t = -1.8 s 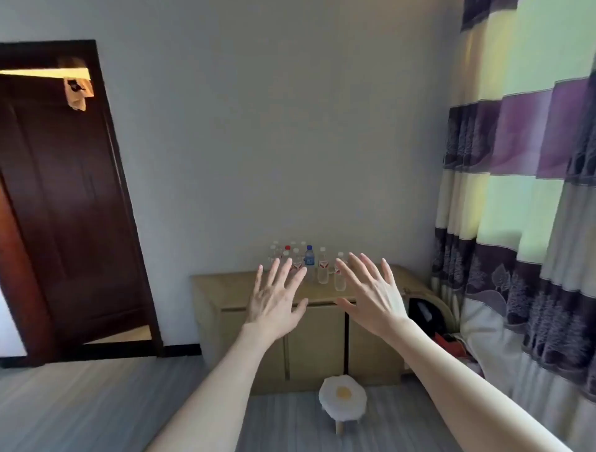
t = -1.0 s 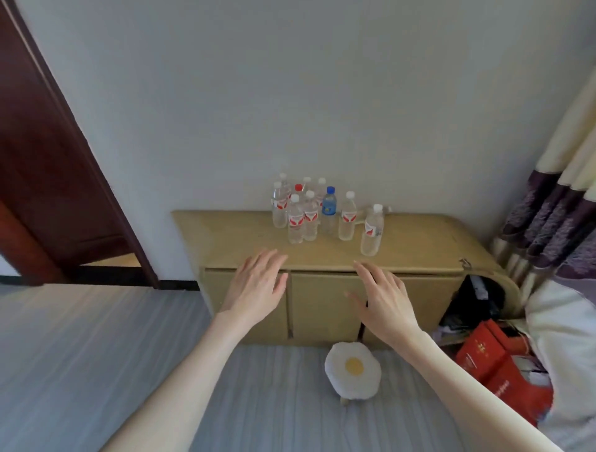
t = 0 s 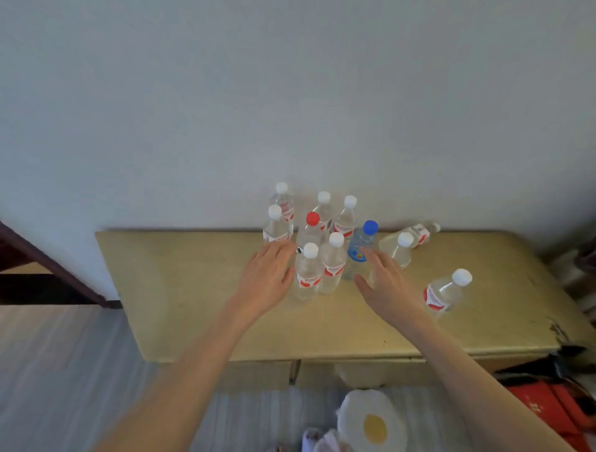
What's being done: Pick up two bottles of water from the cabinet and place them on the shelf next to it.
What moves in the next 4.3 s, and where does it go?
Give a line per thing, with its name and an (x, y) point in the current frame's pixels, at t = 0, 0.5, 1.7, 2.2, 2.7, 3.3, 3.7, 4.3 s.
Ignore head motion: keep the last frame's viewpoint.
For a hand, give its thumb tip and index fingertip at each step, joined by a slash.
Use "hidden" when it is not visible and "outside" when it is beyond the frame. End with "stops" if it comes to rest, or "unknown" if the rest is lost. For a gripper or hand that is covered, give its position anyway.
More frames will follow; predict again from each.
white-capped water bottle with red label: (308, 273) (309, 266) (377, 421) outside hidden hidden hidden hidden
white-capped water bottle with red label: (332, 264) (330, 260) outside hidden hidden hidden hidden hidden
left hand: (289, 267)/(295, 244) (320, 263)/(323, 245) (391, 431)/(408, 419) unknown
right hand: (356, 276)/(362, 248) (332, 250)/(331, 222) outside unknown

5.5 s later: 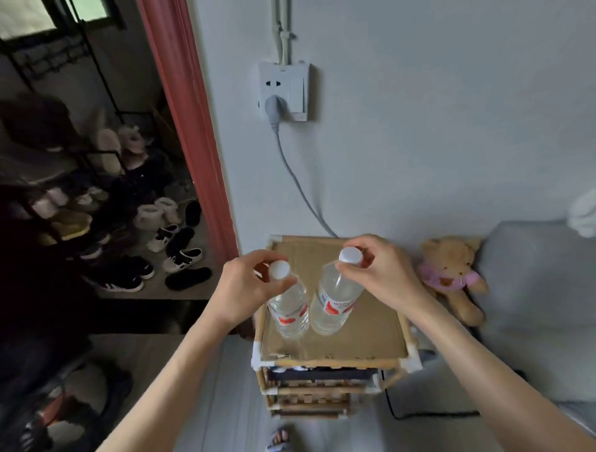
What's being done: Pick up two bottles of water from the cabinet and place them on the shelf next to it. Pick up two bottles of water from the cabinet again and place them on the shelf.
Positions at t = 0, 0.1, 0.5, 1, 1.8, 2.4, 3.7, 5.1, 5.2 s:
white-capped water bottle with red label: (289, 304) (291, 266) (306, 215) (315, 205) (312, 210) (313, 212) (305, 216) (306, 223) (306, 223)
white-capped water bottle with red label: (337, 294) (335, 258) (338, 208) (339, 203) (337, 206) (337, 210) (332, 214) (333, 221) (333, 221)
left hand: (295, 278)/(289, 261) (298, 252)/(294, 238) (307, 211)/(303, 199) (311, 203)/(314, 187) (311, 204)/(306, 190) (313, 207)/(300, 189) (308, 242)/(296, 230) (257, 337)/(241, 338) (233, 396)/(218, 391)
right hand: (335, 266)/(340, 251) (334, 244)/(338, 229) (330, 205)/(334, 198) (334, 200)/(324, 186) (328, 202)/(333, 190) (328, 207)/(339, 199) (320, 245)/(333, 231) (288, 302)/(275, 284) (263, 338)/(244, 316)

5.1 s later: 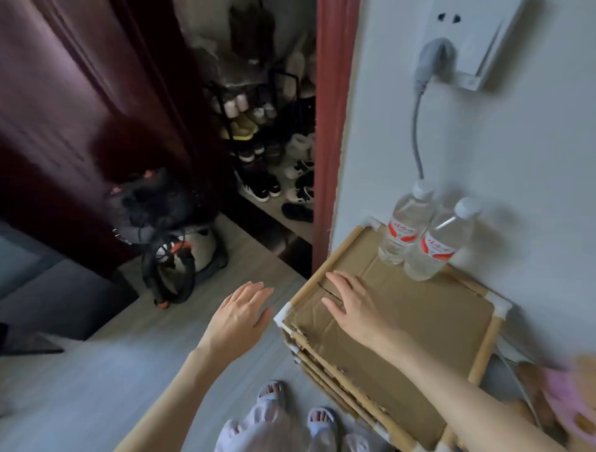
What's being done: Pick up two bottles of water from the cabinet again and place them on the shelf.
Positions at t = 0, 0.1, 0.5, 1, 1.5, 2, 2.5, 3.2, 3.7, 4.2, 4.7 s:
left hand: (273, 304)/(268, 293) (223, 335)/(224, 320) outside unknown
right hand: (323, 294)/(326, 267) (277, 309)/(275, 278) outside outside unknown

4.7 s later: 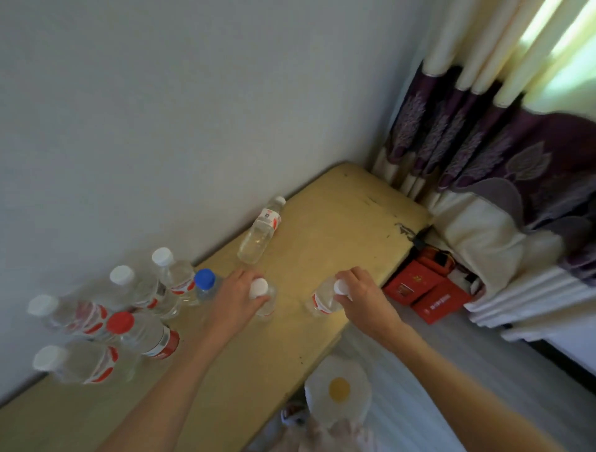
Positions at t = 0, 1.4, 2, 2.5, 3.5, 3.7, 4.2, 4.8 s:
white-capped water bottle with red label: (263, 297) outside hidden hidden hidden hidden hidden hidden

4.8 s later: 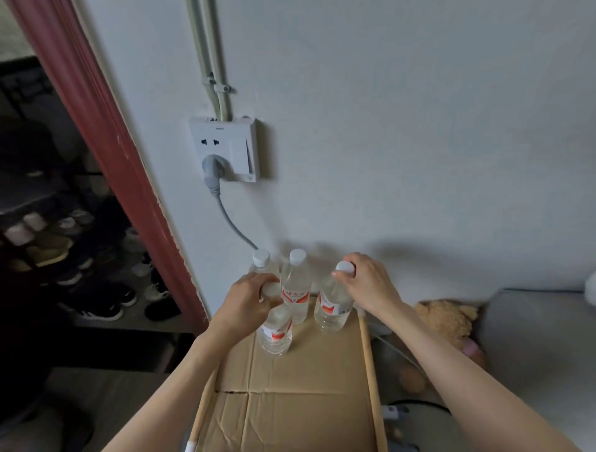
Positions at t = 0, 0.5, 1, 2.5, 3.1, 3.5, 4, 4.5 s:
white-capped water bottle with red label: (276, 324) (279, 322) (270, 324) (266, 316) (263, 311) stops
white-capped water bottle with red label: (335, 299) (333, 295) (331, 292) (326, 288) stops
left hand: (278, 296)/(280, 279) (268, 291)/(283, 274) (266, 292)/(274, 271) (285, 344)/(253, 316) (273, 334)/(258, 321) (272, 336)/(256, 323) (274, 336)/(255, 317) (275, 338)/(254, 318)
right hand: (334, 269)/(342, 262) (339, 266)/(330, 251) (333, 267)/(330, 250) (315, 312)/(332, 296) (313, 307)/(331, 293) (314, 309)/(328, 298) (313, 307)/(330, 295) (308, 308)/(324, 303)

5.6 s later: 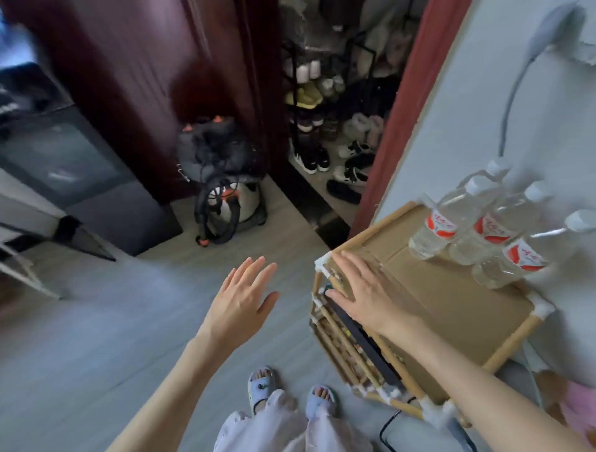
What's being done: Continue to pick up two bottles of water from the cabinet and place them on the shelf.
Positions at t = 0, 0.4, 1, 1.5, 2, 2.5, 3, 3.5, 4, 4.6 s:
left hand: (276, 293)/(271, 265) outside outside unknown
right hand: (325, 288)/(333, 250) (19, 415)/(36, 358) outside unknown

